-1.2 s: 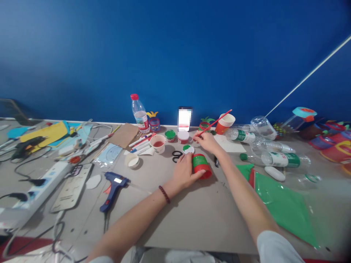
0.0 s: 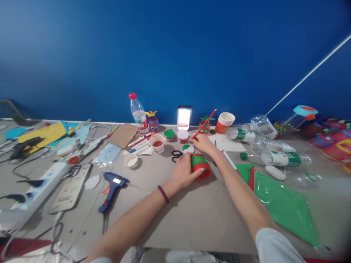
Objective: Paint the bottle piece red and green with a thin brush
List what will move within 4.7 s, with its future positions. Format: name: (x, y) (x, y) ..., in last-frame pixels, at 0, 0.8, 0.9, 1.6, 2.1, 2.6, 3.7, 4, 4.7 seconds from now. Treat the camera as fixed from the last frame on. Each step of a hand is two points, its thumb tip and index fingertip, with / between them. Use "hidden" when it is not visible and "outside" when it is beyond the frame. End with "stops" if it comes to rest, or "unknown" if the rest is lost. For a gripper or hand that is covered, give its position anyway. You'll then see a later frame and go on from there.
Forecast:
long thin red paintbrush: (202, 127) (204, 127) (203, 128) (201, 126) (239, 131) (259, 166) (266, 170) (267, 170) (267, 176)
left hand: (204, 168)/(195, 157) (203, 168)/(194, 156) (204, 168)/(195, 156) (204, 168)/(195, 159) (207, 172)/(194, 151) (206, 175)/(199, 151) (209, 179)/(202, 155) stops
right hand: (190, 139)/(189, 143) (190, 137)/(189, 140) (190, 137)/(189, 140) (189, 140)/(189, 144) (210, 135)/(209, 138) (218, 162)/(216, 162) (218, 163)/(216, 166) (220, 163)/(218, 165) (216, 165)/(214, 167)

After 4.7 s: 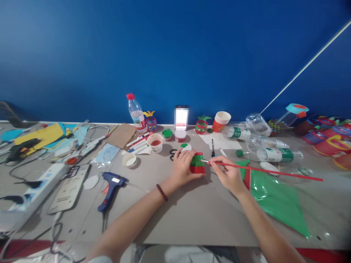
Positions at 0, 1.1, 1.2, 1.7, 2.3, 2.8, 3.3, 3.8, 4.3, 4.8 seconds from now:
long thin red paintbrush: (259, 170) (261, 167) (262, 167) (257, 170) (262, 171) (262, 170) (256, 169) (267, 165) (249, 128) (201, 125)
left hand: (206, 174)/(199, 153) (205, 173)/(197, 150) (205, 173)/(197, 150) (206, 173)/(199, 151) (204, 172)/(197, 151) (203, 171)/(196, 150) (203, 170)/(196, 150) (205, 173)/(195, 151) (207, 175)/(199, 158) (202, 168)/(192, 155)
right hand: (212, 162)/(210, 164) (214, 162)/(212, 164) (216, 161)/(214, 164) (212, 162)/(209, 163) (213, 164)/(211, 167) (213, 163)/(211, 165) (212, 164)/(210, 166) (218, 159)/(218, 162) (205, 136)/(204, 138) (185, 138)/(184, 140)

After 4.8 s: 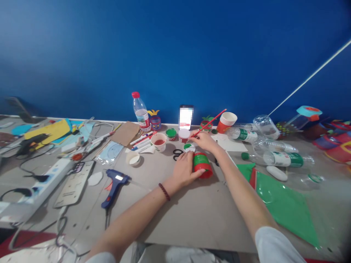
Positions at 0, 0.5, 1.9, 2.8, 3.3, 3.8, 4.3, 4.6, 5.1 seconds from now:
red and green painted bottle piece: (202, 165) (202, 164) (202, 164) (197, 159) stops
long thin red paintbrush: (207, 126) (203, 130) (217, 122) (258, 161) (254, 162) (261, 160) (256, 163) (258, 162) (268, 159)
left hand: (207, 169)/(197, 155) (206, 168)/(195, 156) (205, 167)/(194, 153) (205, 168)/(196, 148) stops
right hand: (189, 138)/(188, 140) (189, 140)/(187, 143) (195, 134)/(196, 137) (214, 160)/(213, 162) (211, 161)/(210, 163) (215, 159)/(215, 162) (212, 160)/(210, 163) (213, 161)/(211, 163) (219, 157)/(218, 160)

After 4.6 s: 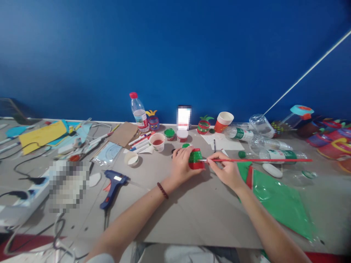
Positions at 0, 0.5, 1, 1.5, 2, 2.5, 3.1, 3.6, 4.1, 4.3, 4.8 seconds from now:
long thin red paintbrush: (253, 160) (262, 157) (255, 163) (257, 161) (258, 164) (262, 161) (253, 166) (251, 159) (255, 160) (261, 159) (251, 162)
right hand: (210, 159)/(209, 162) (216, 155)/(216, 158) (210, 158)/(208, 160) (212, 157)/(211, 159) (211, 158)/(209, 160) (215, 156)/(213, 158) (207, 159)/(206, 161) (211, 156)/(210, 158) (212, 157)/(211, 160) (215, 155)/(215, 159) (208, 158)/(208, 162)

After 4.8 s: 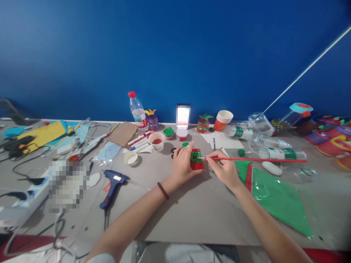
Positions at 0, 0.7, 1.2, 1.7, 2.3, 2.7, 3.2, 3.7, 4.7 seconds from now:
red and green painted bottle piece: (196, 159) (197, 157) (202, 159) (209, 160) (200, 170) (202, 172) (202, 174) (201, 171) (199, 171)
long thin red paintbrush: (250, 160) (262, 155) (270, 156) (252, 173) (235, 190) (234, 193) (232, 197) (269, 176) (283, 175)
left hand: (203, 168)/(195, 142) (204, 168)/(196, 145) (205, 171)/(198, 149) (206, 177)/(203, 147) (199, 191)/(194, 155) (199, 189)/(196, 160) (203, 194)/(199, 159) (200, 186)/(199, 157) (200, 185)/(200, 158)
right hand: (208, 157)/(207, 160) (220, 150)/(221, 153) (223, 153)/(221, 154) unknown

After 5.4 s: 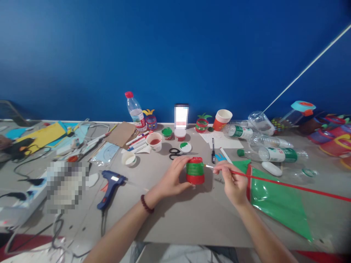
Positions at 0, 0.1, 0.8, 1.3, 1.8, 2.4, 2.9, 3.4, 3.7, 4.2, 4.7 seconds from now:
red and green painted bottle piece: (195, 171) (195, 171) (194, 168) (193, 168) (192, 167) (192, 166) (189, 163) (192, 163) (200, 167) (202, 169) (196, 168)
long thin red paintbrush: (280, 182) (275, 182) (268, 189) (264, 188) (258, 199) (254, 208) (254, 206) (230, 193) (230, 195) (230, 197) (226, 192)
left hand: (197, 187)/(194, 158) (197, 187)/(194, 158) (196, 183)/(192, 156) (195, 182)/(192, 156) (193, 179)/(188, 154) (193, 179)/(187, 155) (190, 175)/(183, 152) (186, 172)/(193, 163) (188, 178)/(202, 175) (189, 180)/(202, 177) (196, 185)/(189, 155)
right hand: (223, 167)/(214, 172) (220, 168)/(212, 173) (216, 168)/(213, 166) (213, 168)/(209, 169) (211, 172)/(209, 170) (208, 173)/(204, 172) (211, 175)/(205, 172) (203, 171)/(207, 154) (201, 177)/(206, 155) (201, 181)/(207, 157) (199, 188)/(206, 154)

